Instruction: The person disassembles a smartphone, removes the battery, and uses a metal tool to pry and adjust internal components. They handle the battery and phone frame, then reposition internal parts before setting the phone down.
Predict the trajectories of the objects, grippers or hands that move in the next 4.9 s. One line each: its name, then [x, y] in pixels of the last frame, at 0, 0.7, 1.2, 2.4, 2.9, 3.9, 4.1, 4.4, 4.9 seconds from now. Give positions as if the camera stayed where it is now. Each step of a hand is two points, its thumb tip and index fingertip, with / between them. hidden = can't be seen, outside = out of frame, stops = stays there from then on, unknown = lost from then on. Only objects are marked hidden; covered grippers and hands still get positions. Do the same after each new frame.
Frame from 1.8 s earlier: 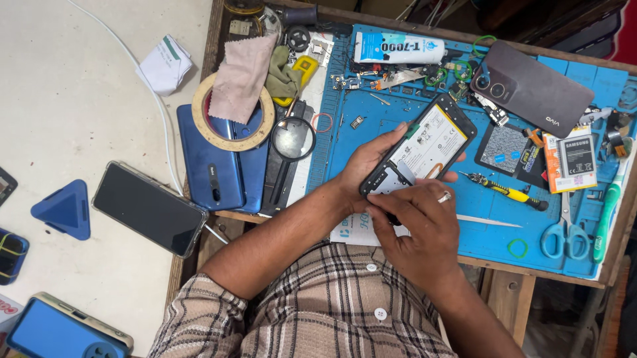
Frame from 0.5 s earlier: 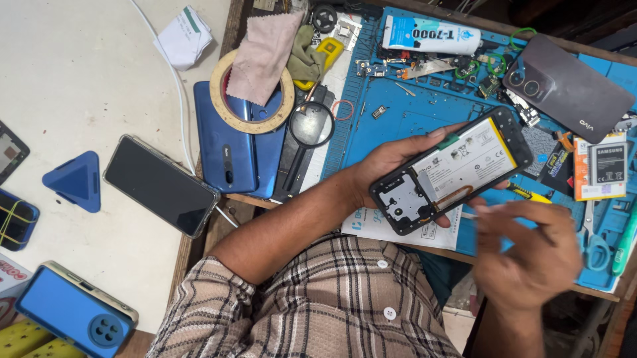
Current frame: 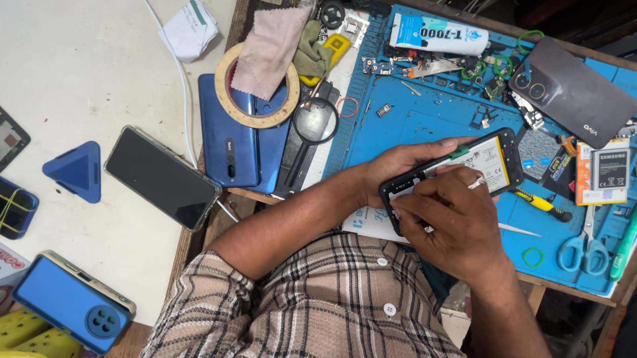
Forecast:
left hand: [447, 143]/[486, 146] [447, 142]/[477, 137] [445, 135]/[482, 127] [440, 128]/[479, 163] [441, 134]/[470, 160] [439, 138]/[459, 166] [445, 136]/[465, 166] [447, 139]/[479, 150] [443, 143]/[475, 147]
right hand: [402, 213]/[401, 204] [411, 190]/[415, 182] [462, 156]/[472, 158] [469, 161]/[472, 161] [433, 175]/[442, 168] [429, 183]/[434, 179] [430, 181]/[437, 177] [468, 158]/[477, 155] [464, 164]/[469, 161]

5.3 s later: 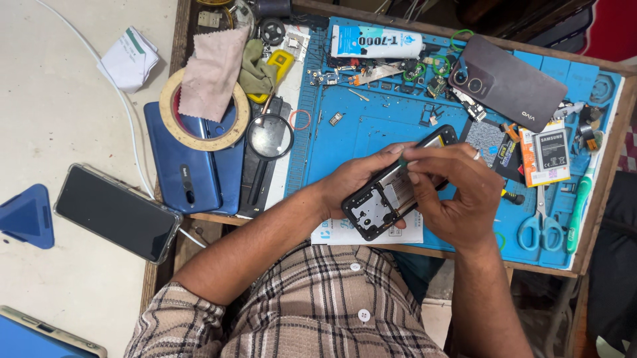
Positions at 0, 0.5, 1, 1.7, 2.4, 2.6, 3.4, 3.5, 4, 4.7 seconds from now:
left hand: [394, 144]/[425, 155] [393, 145]/[423, 161] [395, 147]/[427, 146] [393, 148]/[424, 145] [393, 153]/[420, 143] [390, 151]/[419, 143] [393, 157]/[420, 151] [397, 164]/[419, 156] [399, 194]/[424, 132] [395, 195]/[420, 132]
right hand: [411, 170]/[417, 169] [414, 166]/[421, 165] [417, 164]/[422, 163] [425, 161]/[433, 160] [420, 163]/[428, 166] [422, 161]/[429, 162] [415, 173]/[423, 171] [414, 171]/[423, 169] [409, 177]/[414, 174] [407, 180]/[412, 177]

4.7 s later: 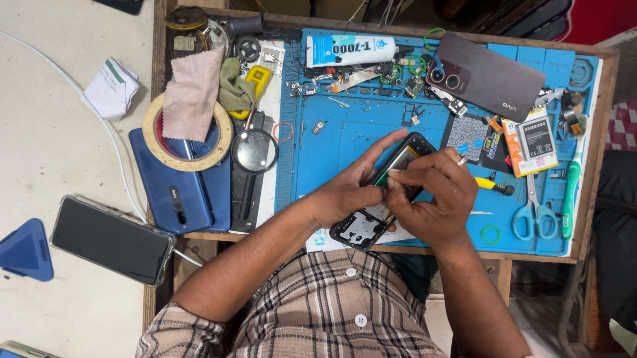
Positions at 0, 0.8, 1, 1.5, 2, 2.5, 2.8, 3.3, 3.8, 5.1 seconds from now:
opened black smartphone with exposed battery: [385, 191] [385, 187] [385, 186] [380, 191] [377, 197] [378, 199] [379, 199] stops
left hand: [384, 195]/[405, 130] [382, 197]/[399, 136] [383, 172]/[398, 126] [391, 180]/[404, 125] [386, 190]/[408, 132] [382, 196]/[408, 133] [382, 194]/[400, 126] [387, 194]/[398, 129] [385, 195]/[400, 132] [379, 202]/[402, 133]
right hand: [394, 180]/[398, 177] [396, 165]/[402, 160] [388, 164]/[395, 161] [390, 171]/[392, 166] [395, 167]/[400, 162] [393, 171]/[399, 168] [387, 179]/[393, 176] [387, 177]/[396, 173] [386, 182]/[395, 180] [435, 151]/[437, 143]

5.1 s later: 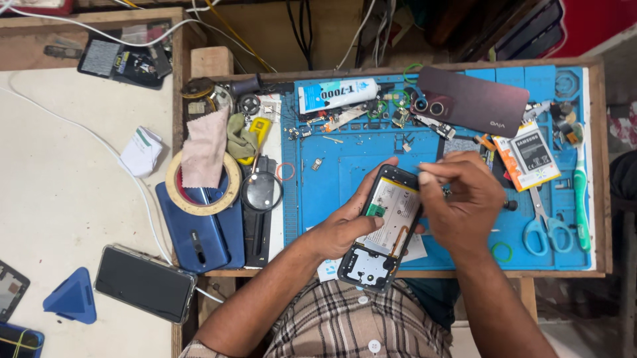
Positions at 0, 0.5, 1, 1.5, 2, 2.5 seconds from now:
opened black smartphone with exposed battery: [381, 228] [379, 204] [373, 208] [371, 210] [322, 195] [275, 203]
left hand: [379, 226]/[395, 159] [360, 183]/[391, 146] [328, 158]/[396, 158] [327, 162]/[394, 161] [266, 150]/[345, 143] [264, 161]/[307, 160]
right hand: [425, 173]/[426, 166] [457, 213]/[456, 203] [441, 224]/[447, 218] [451, 218]/[452, 212] [466, 223]/[470, 221] [409, 266]/[412, 237]

